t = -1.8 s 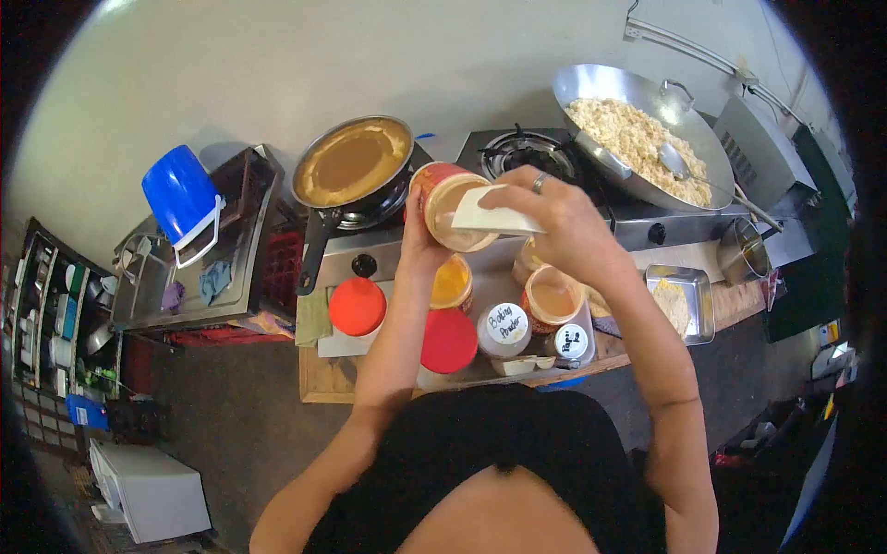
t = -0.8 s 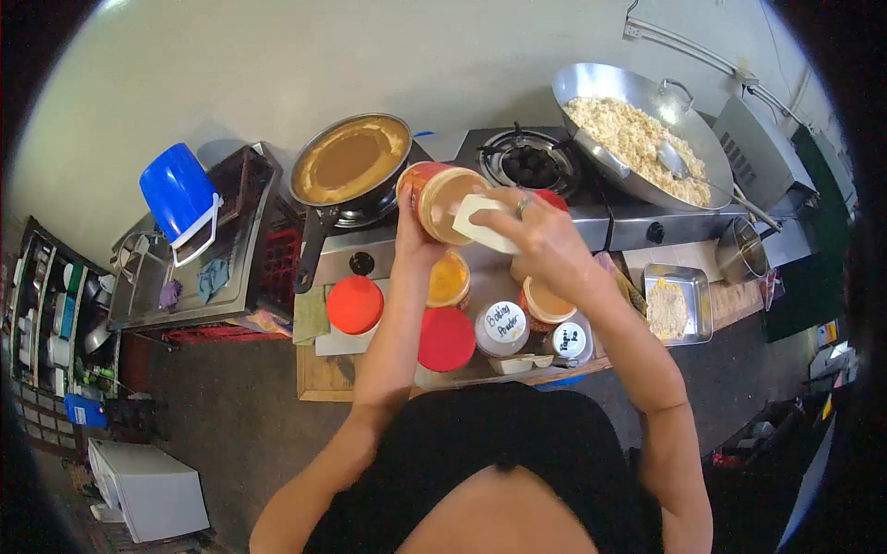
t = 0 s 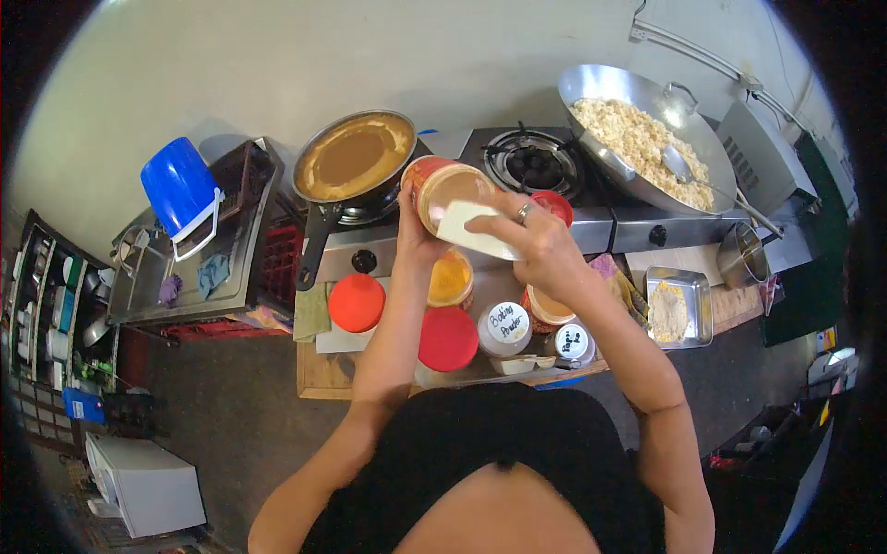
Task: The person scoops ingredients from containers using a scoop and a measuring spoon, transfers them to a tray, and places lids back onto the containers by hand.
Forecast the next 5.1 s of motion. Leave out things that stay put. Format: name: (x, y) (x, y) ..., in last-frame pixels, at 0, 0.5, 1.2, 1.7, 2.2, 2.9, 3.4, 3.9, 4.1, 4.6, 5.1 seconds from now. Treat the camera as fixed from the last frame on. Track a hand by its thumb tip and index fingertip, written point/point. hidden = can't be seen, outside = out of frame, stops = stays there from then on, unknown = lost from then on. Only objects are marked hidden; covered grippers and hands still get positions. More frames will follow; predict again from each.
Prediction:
white plastic scoop: (474, 229) (483, 215) (524, 240) (540, 234) (506, 227) (486, 214) (491, 231) (521, 218) (532, 220) (538, 237) (548, 242)
left hand: (403, 178)/(447, 174) (419, 175)/(421, 181) (435, 183)/(403, 205) (408, 186)/(440, 180) (418, 183)/(439, 179) (412, 180)/(452, 173) (416, 187)/(421, 187) (429, 183)/(419, 191) (428, 184)/(414, 194) (418, 189)/(430, 185) (419, 184)/(446, 181)
right hand: (514, 244)/(477, 223) (516, 224)/(485, 199) (542, 256)/(534, 239) (568, 259)/(560, 242) (534, 258)/(519, 224) (519, 250)/(489, 217) (519, 258)/(490, 224) (553, 230)/(536, 202) (555, 241)/(546, 223) (562, 263)/(556, 246) (569, 269)/(561, 247)

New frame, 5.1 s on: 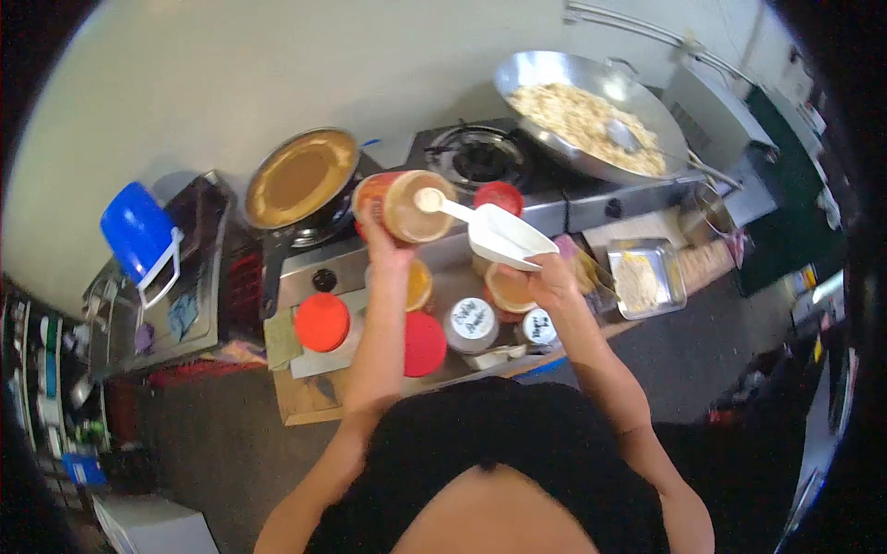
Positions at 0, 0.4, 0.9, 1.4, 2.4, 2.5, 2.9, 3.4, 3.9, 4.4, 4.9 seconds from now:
white plastic scoop: (499, 233) (656, 271) (659, 294) (656, 278) (428, 237) (436, 234) (419, 224) (419, 226) (425, 217) (441, 226) (426, 246)
right hand: (524, 256)/(513, 235) (664, 302)/(671, 284) (662, 318)/(662, 291) (665, 312)/(669, 292) (469, 262)/(433, 234) (483, 249)/(448, 224) (459, 245)/(423, 221) (457, 249)/(422, 223) (468, 239)/(435, 211) (487, 237)/(453, 210) (470, 268)/(431, 247)

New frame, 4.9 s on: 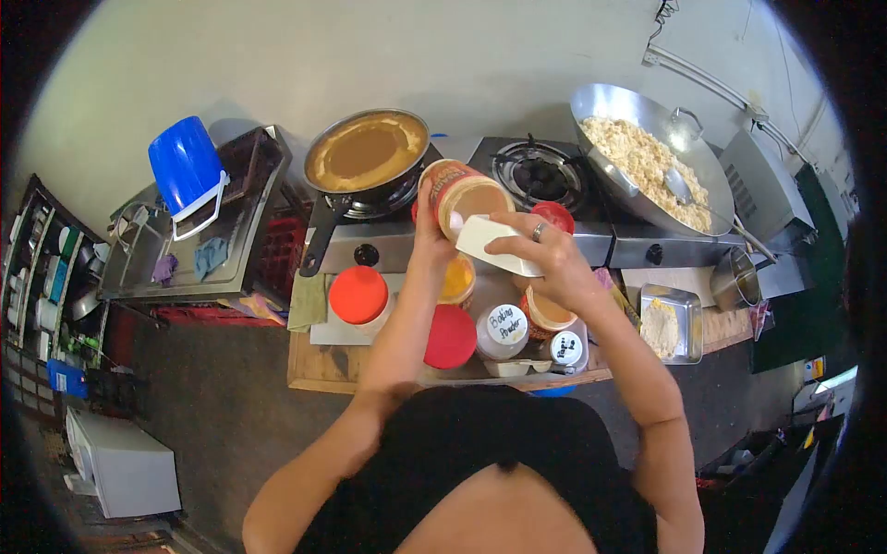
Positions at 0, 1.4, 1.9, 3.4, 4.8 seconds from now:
white plastic scoop: (489, 244) (491, 238) (503, 229) (521, 224) (528, 241)
left hand: (423, 178)/(459, 176) (416, 187)/(459, 180) (430, 181)/(468, 182) (449, 166)/(469, 178) (468, 166)/(453, 176)
right hand: (524, 275)/(496, 245) (529, 263)/(501, 240) (536, 269)/(515, 240) (555, 221)/(542, 202) (555, 260)/(546, 246)

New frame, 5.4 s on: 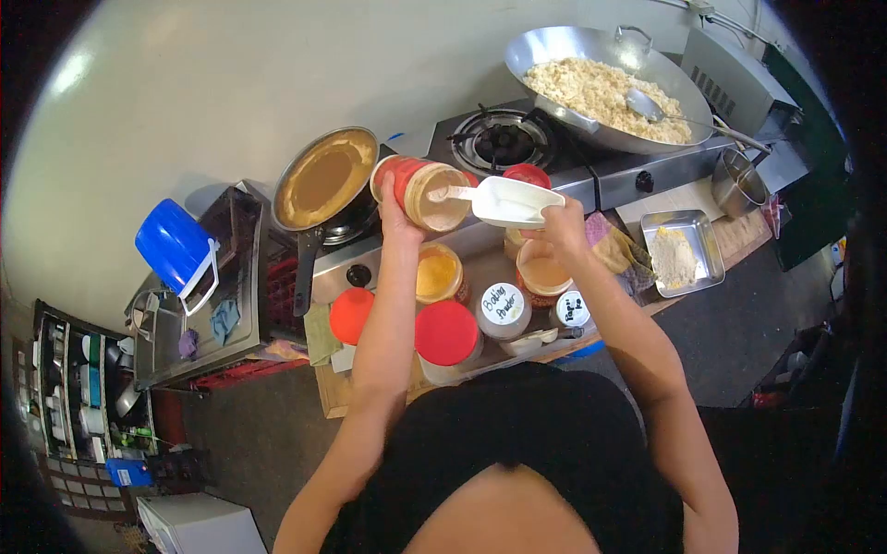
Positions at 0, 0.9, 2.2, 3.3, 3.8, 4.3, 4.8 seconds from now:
plastic jar with red label: (423, 193) (435, 188) (445, 200) (454, 202) (458, 200) (436, 195) (423, 192)
white plastic scoop: (504, 201) (498, 214) (700, 256) (706, 291) (587, 217) (467, 211) (447, 206)
left hand: (386, 172)/(410, 168) (410, 161)/(392, 187) (405, 188)/(438, 175) (416, 189)/(447, 178) (411, 188)/(449, 172) (398, 192)/(428, 177) (385, 188)/(420, 170)
right hand: (545, 212)/(535, 195) (528, 227)/(521, 208) (712, 288)/(718, 270) (712, 319)/(715, 296) (635, 227)/(623, 199) (496, 215)/(480, 185) (484, 222)/(448, 184)

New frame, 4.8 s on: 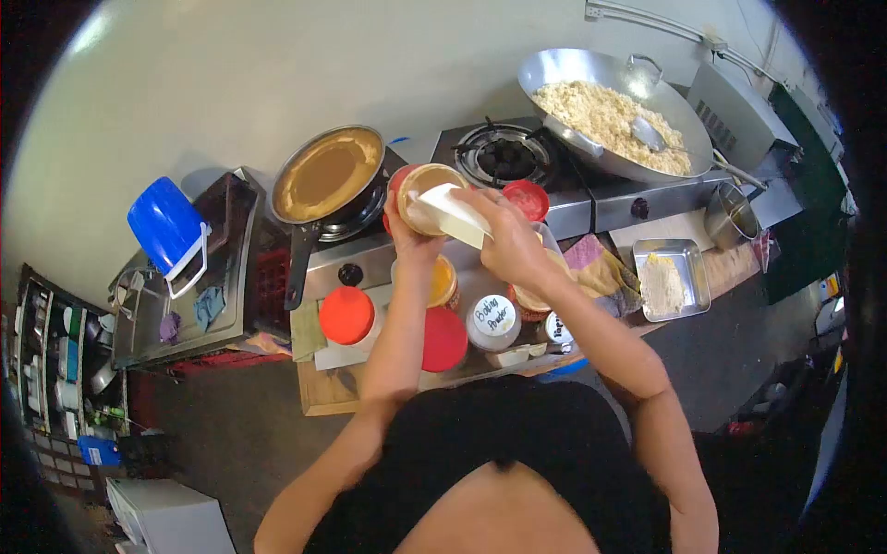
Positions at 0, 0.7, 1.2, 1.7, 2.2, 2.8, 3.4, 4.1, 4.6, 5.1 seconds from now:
white plastic scoop: (453, 215) (458, 196) (461, 228) (453, 199) (450, 201) (458, 219) (452, 223) (463, 221) (453, 201) (453, 208)
right hand: (487, 233)/(457, 192) (486, 219)/(457, 187) (505, 241)/(460, 220) (488, 209)/(458, 176) (475, 205)/(449, 184) (496, 225)/(455, 205) (491, 241)/(449, 219) (487, 232)/(460, 216) (487, 222)/(452, 197) (493, 228)/(451, 211)

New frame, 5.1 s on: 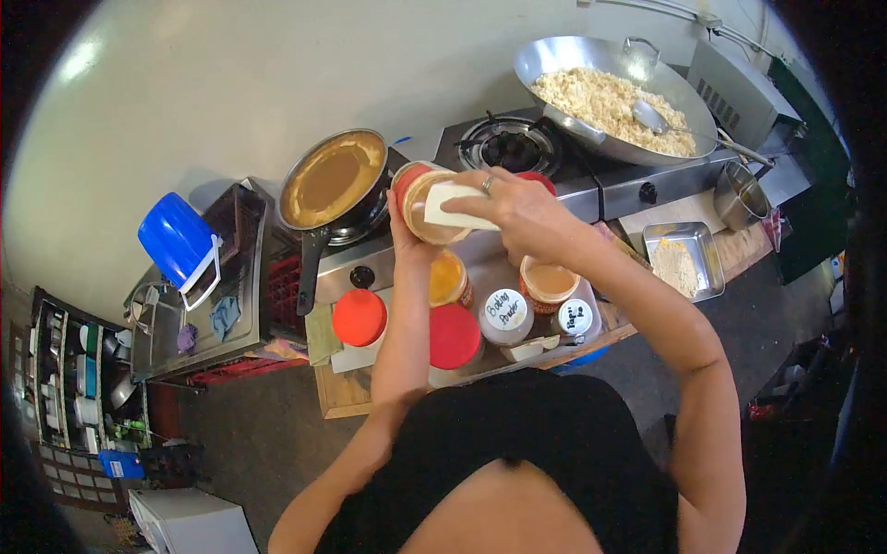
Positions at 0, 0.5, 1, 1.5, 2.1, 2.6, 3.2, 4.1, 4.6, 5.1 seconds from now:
white plastic scoop: (455, 205) (465, 222) (451, 220) (450, 218) (455, 231) (455, 230) (478, 200) (466, 212) (463, 201) (492, 207)
left hand: (385, 192)/(428, 178) (379, 202)/(413, 184) (380, 195)/(415, 177) (381, 189)/(423, 176) (382, 193)/(416, 176) (387, 193)/(418, 179) (387, 190)/(429, 176) (395, 189)/(432, 180) (401, 186)/(437, 180) (415, 178)/(442, 185)
right hand: (497, 222)/(452, 208) (514, 239)/(468, 221) (496, 237)/(451, 216) (496, 235)/(452, 218) (505, 247)/(452, 231) (499, 241)/(454, 228) (527, 204)/(476, 195) (499, 212)/(469, 209) (485, 206)/(465, 195) (517, 190)/(496, 181)

